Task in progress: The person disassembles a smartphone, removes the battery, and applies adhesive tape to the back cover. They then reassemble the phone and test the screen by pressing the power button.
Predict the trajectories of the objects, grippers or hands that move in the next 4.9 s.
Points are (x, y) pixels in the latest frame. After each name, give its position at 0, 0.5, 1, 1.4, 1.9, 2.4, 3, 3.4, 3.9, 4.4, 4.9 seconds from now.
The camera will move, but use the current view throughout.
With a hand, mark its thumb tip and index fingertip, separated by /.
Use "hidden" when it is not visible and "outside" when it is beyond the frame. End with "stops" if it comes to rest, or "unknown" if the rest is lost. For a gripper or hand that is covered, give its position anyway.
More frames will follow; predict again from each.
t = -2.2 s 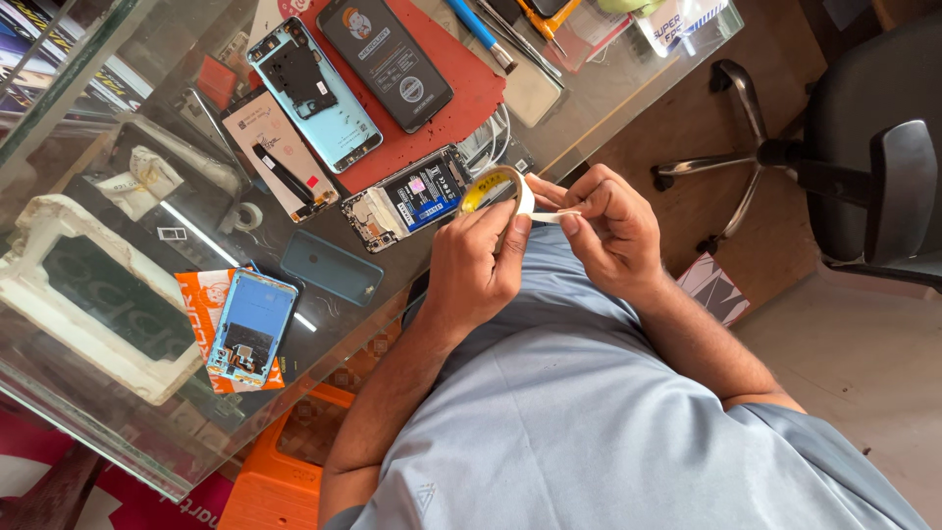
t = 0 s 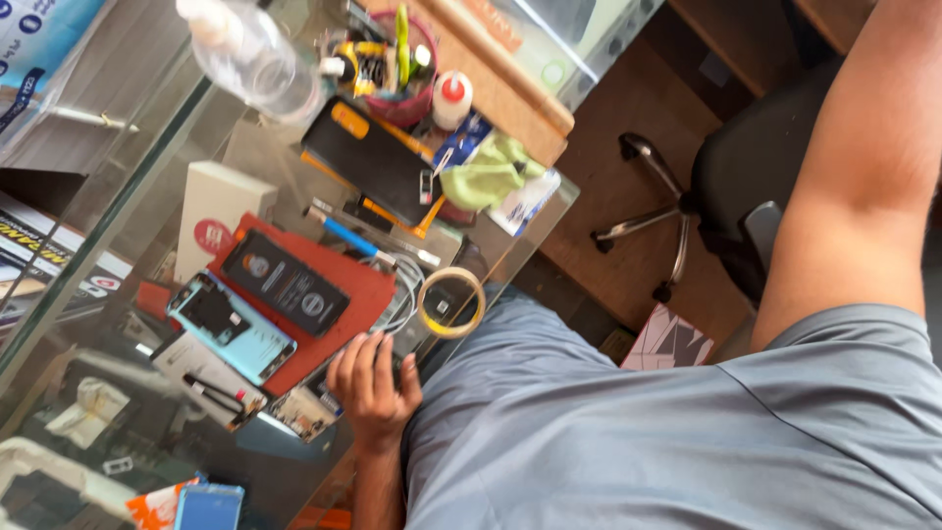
strip of masking tape: hidden hidden hidden hidden hidden (601, 217) hidden hidden hidden hidden (260, 475)
red 13C phone box: hidden hidden (872, 57) (667, 210) (641, 214) (558, 297) (279, 437) (183, 414) (196, 426) stops
blue phone back cover with fingerprint sensor: (209, 508) (209, 508) (209, 508) (209, 508) (209, 508) (209, 508) (209, 508) (209, 508) (209, 508) (248, 515) (258, 529)
left hand: (407, 352)/(386, 337) (405, 340)/(379, 326) (405, 342)/(388, 326) (415, 346)/(410, 327) (410, 366)/(407, 346) (400, 441)/(401, 444) outside outside outside outside outside

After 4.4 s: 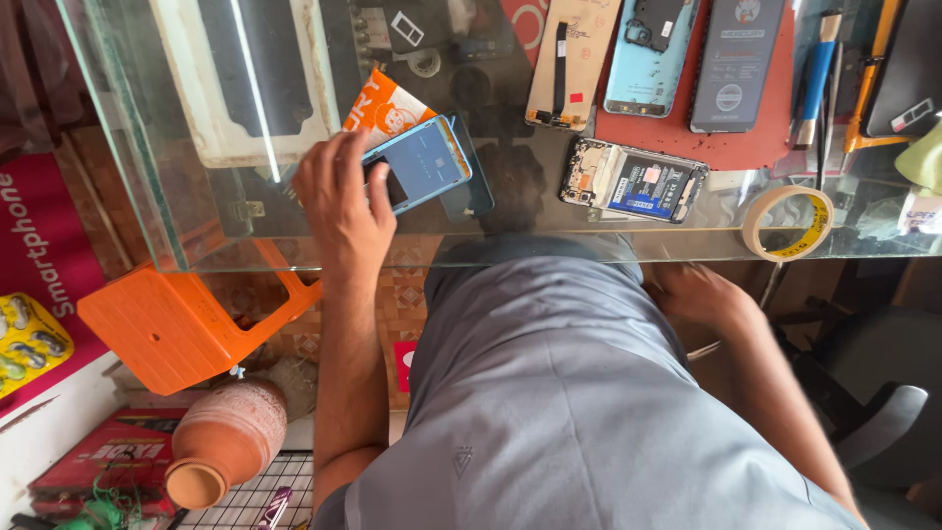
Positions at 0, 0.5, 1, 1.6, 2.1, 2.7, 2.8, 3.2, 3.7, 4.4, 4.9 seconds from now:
strip of masking tape: hidden (567, 164) (444, 153) (437, 194) (511, 189) (535, 218) (535, 217) (533, 207) (560, 202) (569, 238) (588, 227)
blue phone back cover with fingerprint sensor: (405, 169) (387, 189) (401, 198) (486, 257) (528, 261) (548, 265) (552, 270) (559, 272) (560, 274) (549, 271) (560, 280)
left hand: (384, 165)/(359, 131) (339, 195)/(320, 177) (326, 205)/(316, 189) (415, 238)/(392, 213) (470, 239)/(448, 210) (497, 238)/(475, 207) (503, 240)/(481, 208) (509, 241)/(488, 210) (514, 253)/(489, 216) (542, 265)/(527, 259) (549, 280)/(520, 274)
right hand: (640, 289)/(644, 264) (564, 231)/(588, 167) (459, 220)/(462, 157) (468, 241)/(466, 210) (527, 253)/(529, 194) (551, 243)/(563, 219) (548, 239)/(566, 220) (554, 239)/(581, 225) (563, 245)/(598, 207) (552, 264)/(600, 252) (582, 286)/(608, 228)

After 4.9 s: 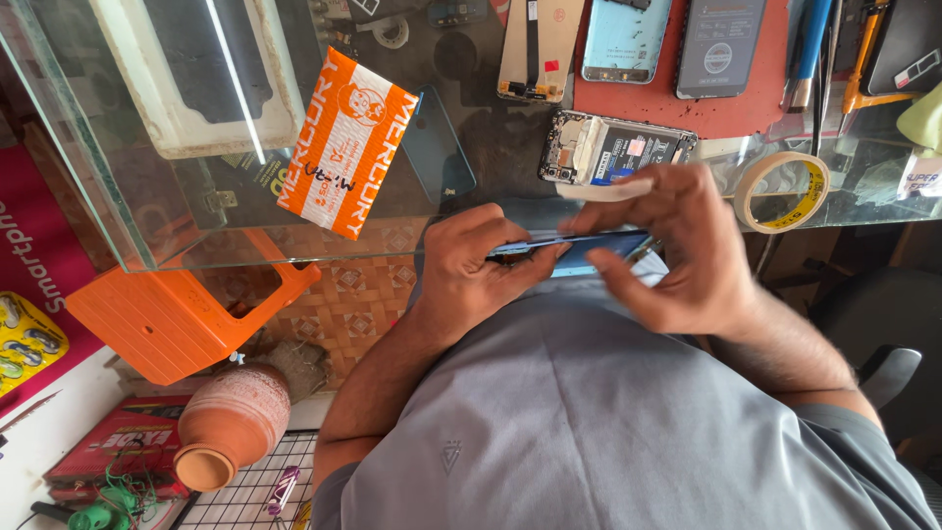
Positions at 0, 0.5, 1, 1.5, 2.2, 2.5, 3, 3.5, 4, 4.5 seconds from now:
strip of masking tape: (603, 190) (573, 229) (566, 221) (568, 222) (578, 211) (577, 216) (578, 212) (578, 212) (567, 216) (562, 215)
blue phone back cover with fingerprint sensor: (568, 250) (560, 229) (558, 226) (567, 210) (576, 203) (579, 197) (582, 196) (582, 196) (576, 199) (571, 201)
left hand: (558, 250)/(528, 245) (558, 248)/(524, 249) (560, 234)/(516, 249) (562, 229)/(528, 224) (562, 226)/(558, 204) (558, 229)/(556, 199) (562, 226)/(557, 198) (561, 222)/(557, 196) (568, 225)/(542, 221) (560, 233)/(547, 234)
right hand: (597, 256)/(627, 190) (581, 236)/(586, 236) (571, 223)/(576, 226) (575, 221)/(582, 231) (568, 218)/(574, 216) (575, 218)/(580, 221) (569, 214)/(576, 217) stops

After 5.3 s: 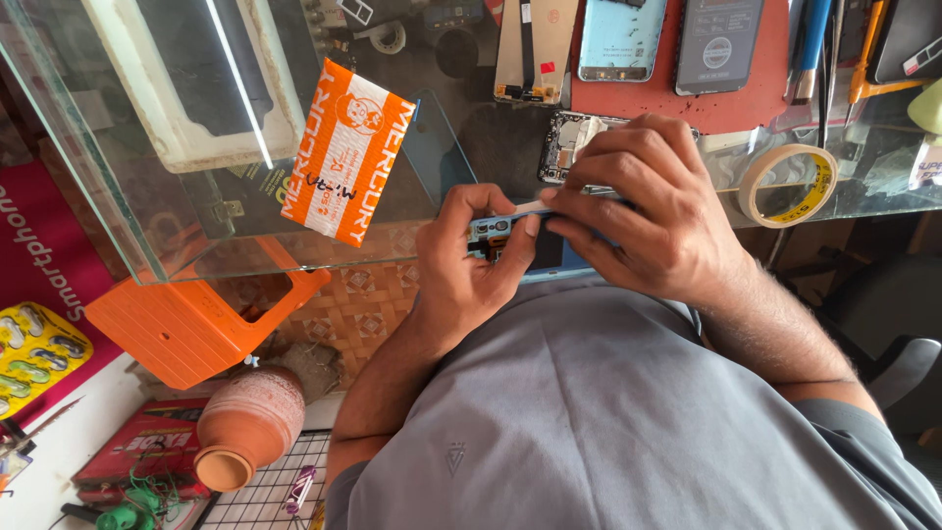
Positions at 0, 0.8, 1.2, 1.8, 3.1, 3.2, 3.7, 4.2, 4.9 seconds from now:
strip of masking tape: (530, 209) hidden hidden (474, 189) (491, 237) (482, 242) (365, 280) (324, 307) hidden
blue phone back cover with fingerprint sensor: (551, 236) (551, 242) (547, 236) (516, 214) (530, 265) (518, 270) (396, 299) (354, 333) (342, 322)
opened smartphone with blue battery: (614, 147) (614, 147) (614, 147) (614, 147) (614, 147) (581, 155) (509, 199) (305, 215) (303, 247)
left hand: (532, 218)/(505, 206) (534, 213)/(520, 200) (518, 203)/(520, 188) (411, 194)/(426, 157) (455, 266)/(472, 262) (441, 272)/(453, 267) (342, 307)/(330, 308) (301, 329)/(286, 333) (301, 322)/(290, 323)
right hand: (555, 223)/(556, 197) (552, 211)/(561, 196) (546, 196)/(564, 190) (577, 193)/(579, 170) (607, 200)/(619, 121) (597, 196)/(606, 106) (547, 213)/(534, 136) (392, 210)/(295, 169) (335, 290)/(324, 272)

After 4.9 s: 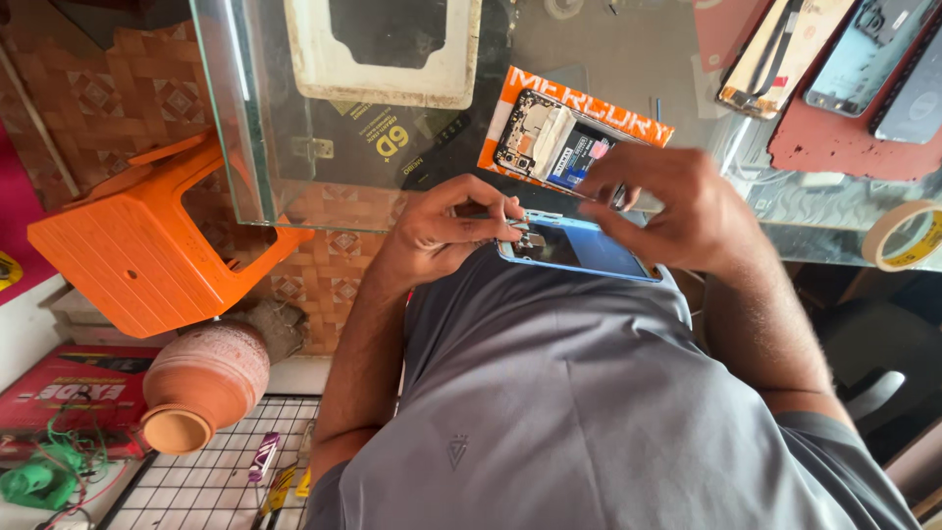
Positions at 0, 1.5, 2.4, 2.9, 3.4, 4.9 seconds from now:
opened smartphone with blue battery: (567, 147) (587, 171) (596, 166) (597, 165) (595, 169) (594, 173)
left hand: (503, 237)/(519, 234) (526, 218)/(536, 203) (553, 202)/(549, 190) (556, 194)/(550, 184) (557, 196)/(551, 187) (549, 190)/(537, 179)
right hand: (586, 207)/(588, 182) (568, 209)/(575, 197) (577, 210)/(579, 190) (575, 201)/(579, 191) (567, 201)/(581, 195) (566, 199)/(586, 189)

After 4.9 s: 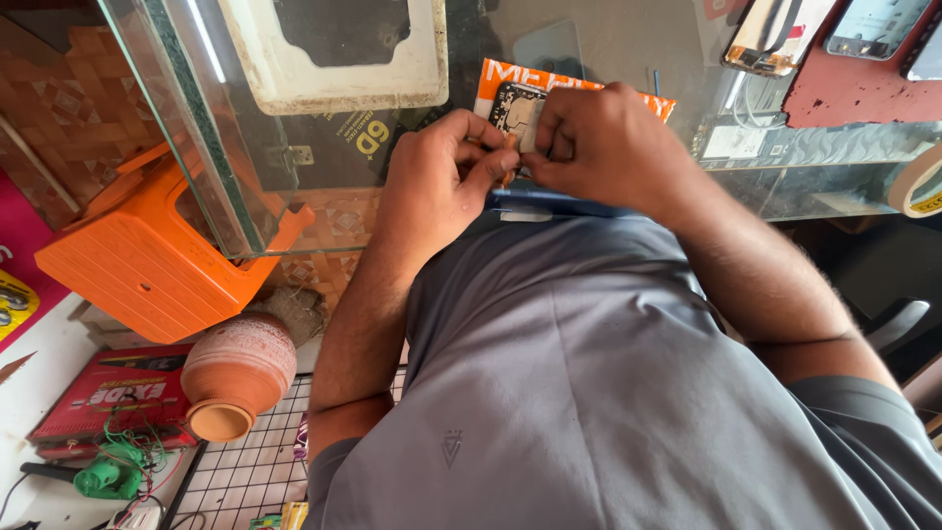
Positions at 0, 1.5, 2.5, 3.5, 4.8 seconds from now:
strip of masking tape: (525, 216) hidden hidden (574, 95) (561, 82)
blue phone back cover with fingerprint sensor: (559, 199) (557, 108) (557, 101) (583, 107) (598, 88)
opened smartphone with blue battery: (556, 125) (555, 116) (557, 106) (582, 109) (598, 90)
left hand: (510, 153)/(497, 143) (473, 146)/(451, 98) (492, 138)/(504, 92) (545, 116)/(552, 82) (561, 97)/(560, 78)
right hand: (532, 159)/(551, 144) (567, 169)/(551, 109) (569, 167)/(558, 83) (615, 116)/(619, 96) (629, 104)/(639, 73)

